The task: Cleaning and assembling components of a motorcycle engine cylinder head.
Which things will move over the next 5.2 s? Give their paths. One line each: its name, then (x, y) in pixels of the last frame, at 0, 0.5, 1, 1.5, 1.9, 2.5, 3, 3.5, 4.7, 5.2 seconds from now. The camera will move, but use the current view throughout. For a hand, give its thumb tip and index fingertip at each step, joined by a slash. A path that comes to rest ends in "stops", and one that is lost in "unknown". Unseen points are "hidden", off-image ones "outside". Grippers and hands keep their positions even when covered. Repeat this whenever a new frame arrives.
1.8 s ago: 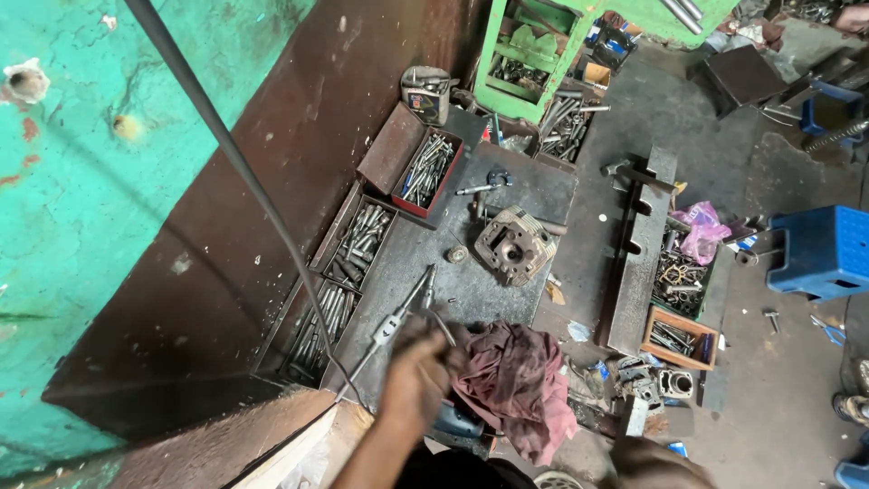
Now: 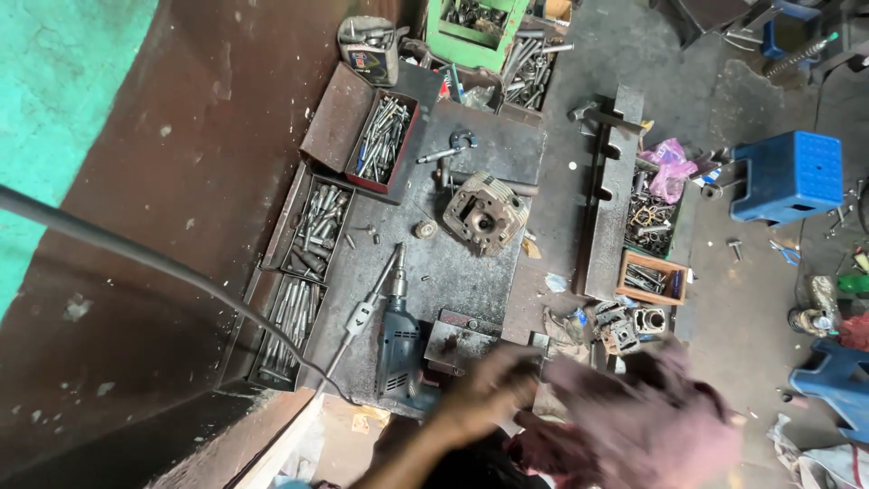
maroon cloth rag: (638, 414) (374, 301) (256, 334) (251, 348) (251, 348) (251, 348) (227, 369) (325, 301) (296, 338) (296, 338)
blue electric drill: (399, 350) (399, 350) (399, 350) (399, 350) (385, 356) (351, 379) (338, 402) (340, 387) (368, 371) (374, 364)
finned engine cylinder head: (485, 215) (485, 215) (485, 215) (485, 215) (485, 215) (485, 215) (485, 215) (485, 215) (487, 215) (499, 272)
short steel tool bit: (401, 255) (401, 255) (401, 255) (401, 255) (396, 268) (340, 399) (304, 445) (303, 440) (317, 418) (324, 410)
left hand: (539, 380)/(539, 357) (337, 291)/(332, 284) (300, 345)/(284, 314) (394, 311)/(370, 303) (401, 317)/(376, 307) (378, 391)/(365, 363) (359, 415)/(343, 393) (359, 409)/(342, 388) (369, 393)/(354, 374) (373, 385)/(359, 369)
right hand: (589, 483)/(603, 455) (551, 417)/(568, 379) (568, 408)/(578, 388) (575, 424)/(584, 413) (587, 414)/(586, 403) (418, 333)/(419, 314) (260, 386)/(252, 317) (357, 319)/(357, 260) (488, 213)/(517, 203) (512, 306)/(529, 265)

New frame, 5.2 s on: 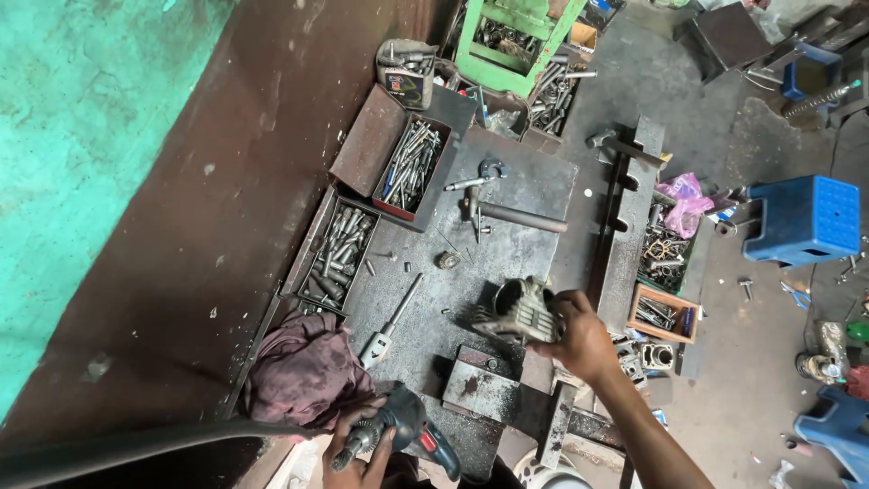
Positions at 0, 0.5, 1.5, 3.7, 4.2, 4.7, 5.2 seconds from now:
blue electric drill: (399, 418) (393, 421) (396, 412) hidden hidden hidden (386, 469)
finned engine cylinder head: (520, 312) (521, 254) (521, 251) (588, 365) (515, 342) (520, 330) (520, 330)
right hand: (531, 347)/(549, 304) (518, 250)/(520, 217) (547, 181)/(536, 185) (612, 358)/(620, 347) (542, 334)/(551, 329) (612, 337)/(600, 336) (571, 412)/(560, 398)

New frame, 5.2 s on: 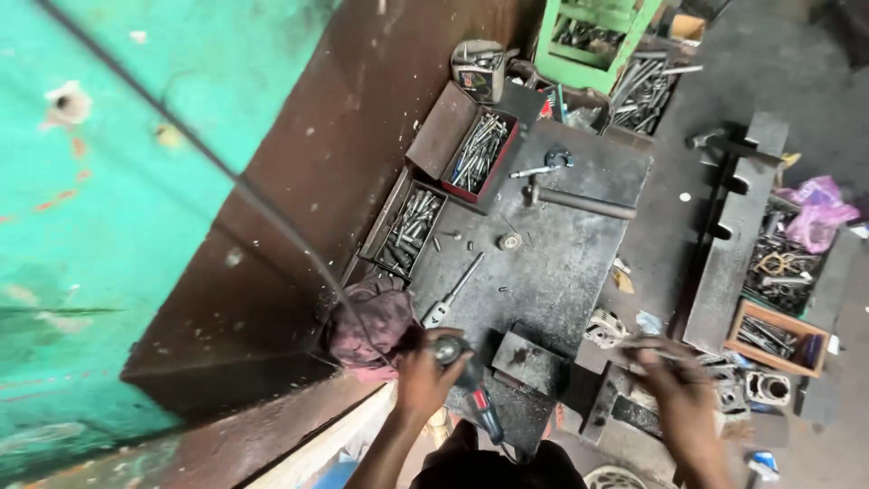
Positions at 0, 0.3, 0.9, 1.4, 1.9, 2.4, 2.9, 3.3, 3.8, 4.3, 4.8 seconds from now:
blue electric drill: (462, 369) (473, 359) (477, 358) (479, 356) (479, 355) (482, 350) (484, 353) (485, 351) (475, 354) stops
T-shaped chuck key: hidden (504, 349) (511, 334) (500, 345) (494, 345) (503, 328) (515, 318) (517, 330) (519, 330) (504, 344) hidden
short steel tool bit: hidden (480, 324) (500, 320) (498, 318) (496, 317) (500, 320) (506, 329) (507, 324) (503, 325) (504, 322) hidden
left hand: (468, 352)/(454, 331) (484, 344)/(476, 307) (479, 351)/(483, 309) (480, 349)/(484, 311) (480, 355)/(482, 311) (503, 338)/(486, 317) (504, 341)/(489, 318) (497, 349)/(488, 317) (499, 352)/(481, 318) (484, 351)/(478, 320) (498, 357)/(477, 313)
right hand: (645, 354)/(636, 344) (520, 368)/(516, 357) (518, 352)/(516, 332) (511, 350)/(491, 354) (505, 349)/(492, 359) (507, 306)/(499, 335) (522, 333)/(510, 314) (521, 334)/(533, 324) (524, 349)/(514, 354) (472, 352)/(488, 332) (477, 345)/(488, 324)

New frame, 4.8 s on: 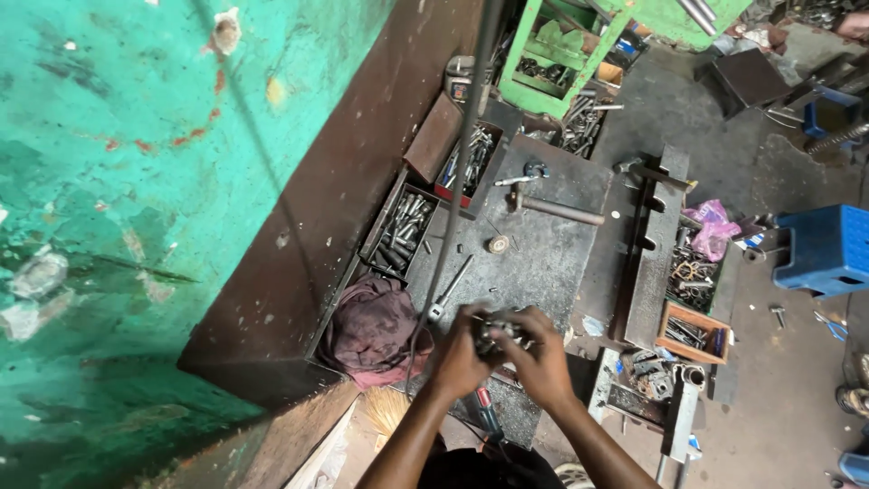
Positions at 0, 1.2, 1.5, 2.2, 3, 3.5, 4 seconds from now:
blue electric drill: (486, 350) (464, 356) (472, 353) (478, 353) (479, 355) (483, 381) (486, 385)
small metal sleeve: (459, 249) hidden hidden (504, 325) (496, 333) stops
left hand: (506, 351)/(483, 313) (475, 356)/(459, 324) (487, 354)/(466, 325) (500, 359)/(471, 327) (502, 369)/(479, 308) (500, 335)/(502, 334) (501, 334)/(499, 330)
right hand: (490, 339)/(495, 321) (429, 261)/(439, 254) (481, 280)/(480, 275) (504, 332)/(497, 327) (495, 343)/(498, 328) (495, 387)/(501, 380) (481, 411)/(489, 396)

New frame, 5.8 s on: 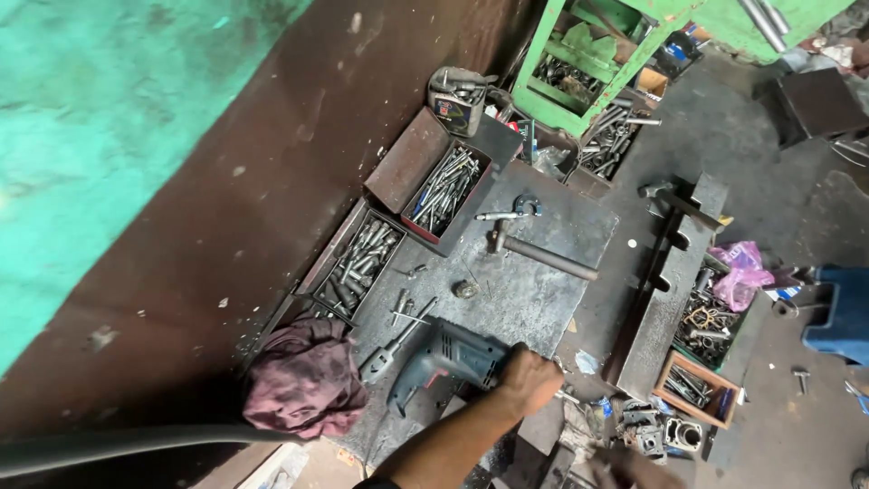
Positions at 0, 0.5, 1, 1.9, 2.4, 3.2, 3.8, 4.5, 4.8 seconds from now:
blue electric drill: (455, 356) (461, 328) (463, 336) (571, 371) (493, 353) (477, 330) stops
blue and silver micrometer: (515, 211) (515, 211) (515, 211) (515, 211) (515, 211) (515, 211) (525, 221) (556, 458) outside
small steel stud: hidden hidden hidden hidden (426, 326) hidden hidden outside outside
left hand: (538, 383)/(533, 384) (543, 359)/(545, 344) (421, 272)/(415, 273) (429, 285)/(435, 274) (445, 327)/(446, 315) (413, 304)/(406, 311) (405, 286)/(399, 271) outside/(530, 480) outside
right hand: (603, 445)/(605, 437) (555, 313)/(556, 303) (491, 374)/(502, 304) (569, 401)/(616, 363) (514, 390)/(537, 334) (533, 234)/(530, 221) (542, 231)/(544, 217) (577, 479)/(561, 464) outside

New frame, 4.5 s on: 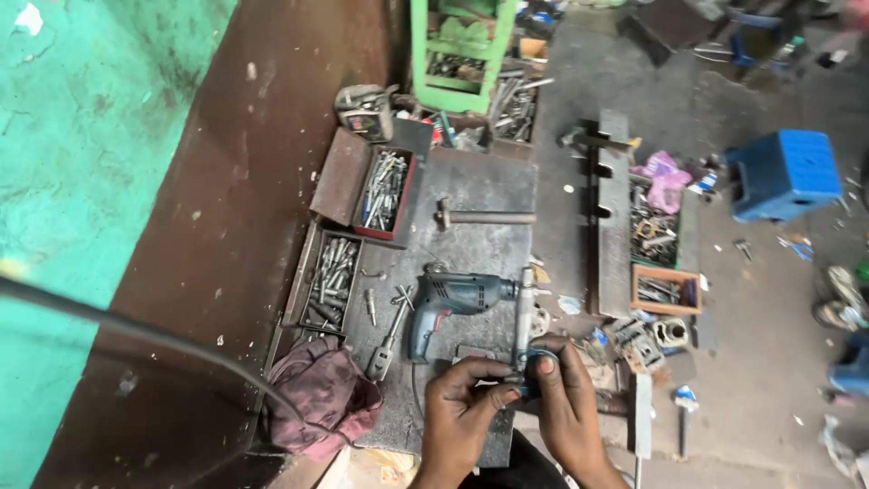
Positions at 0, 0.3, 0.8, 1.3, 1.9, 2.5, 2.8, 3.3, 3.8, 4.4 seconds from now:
blue and silver micrometer: (527, 350) (520, 402) (575, 415) outside (532, 435) (632, 382) (565, 403) (589, 387) (617, 370) (622, 391)
small steel stud: (511, 380) (506, 439) (553, 446) (540, 323) (541, 309) (616, 421) (584, 367) (544, 299) (609, 410) (593, 425)
left hand: (513, 388)/(507, 371) (508, 449)/(503, 425) (553, 459)/(546, 437) (546, 336)/(536, 329) (549, 315)/(539, 309) (606, 431)/(604, 413) (541, 347)/(542, 348) (539, 309)/(545, 311) (601, 418)/(602, 402) (603, 434)/(593, 413)
right hand: (545, 356)/(533, 353) (537, 416)/(524, 407) (581, 406)/(559, 362) (525, 457)/(535, 446) (561, 402)/(558, 396) (658, 359)/(632, 328) (569, 417)/(577, 394) (507, 465)/(512, 465) (627, 341)/(613, 321) (621, 372)/(612, 356)

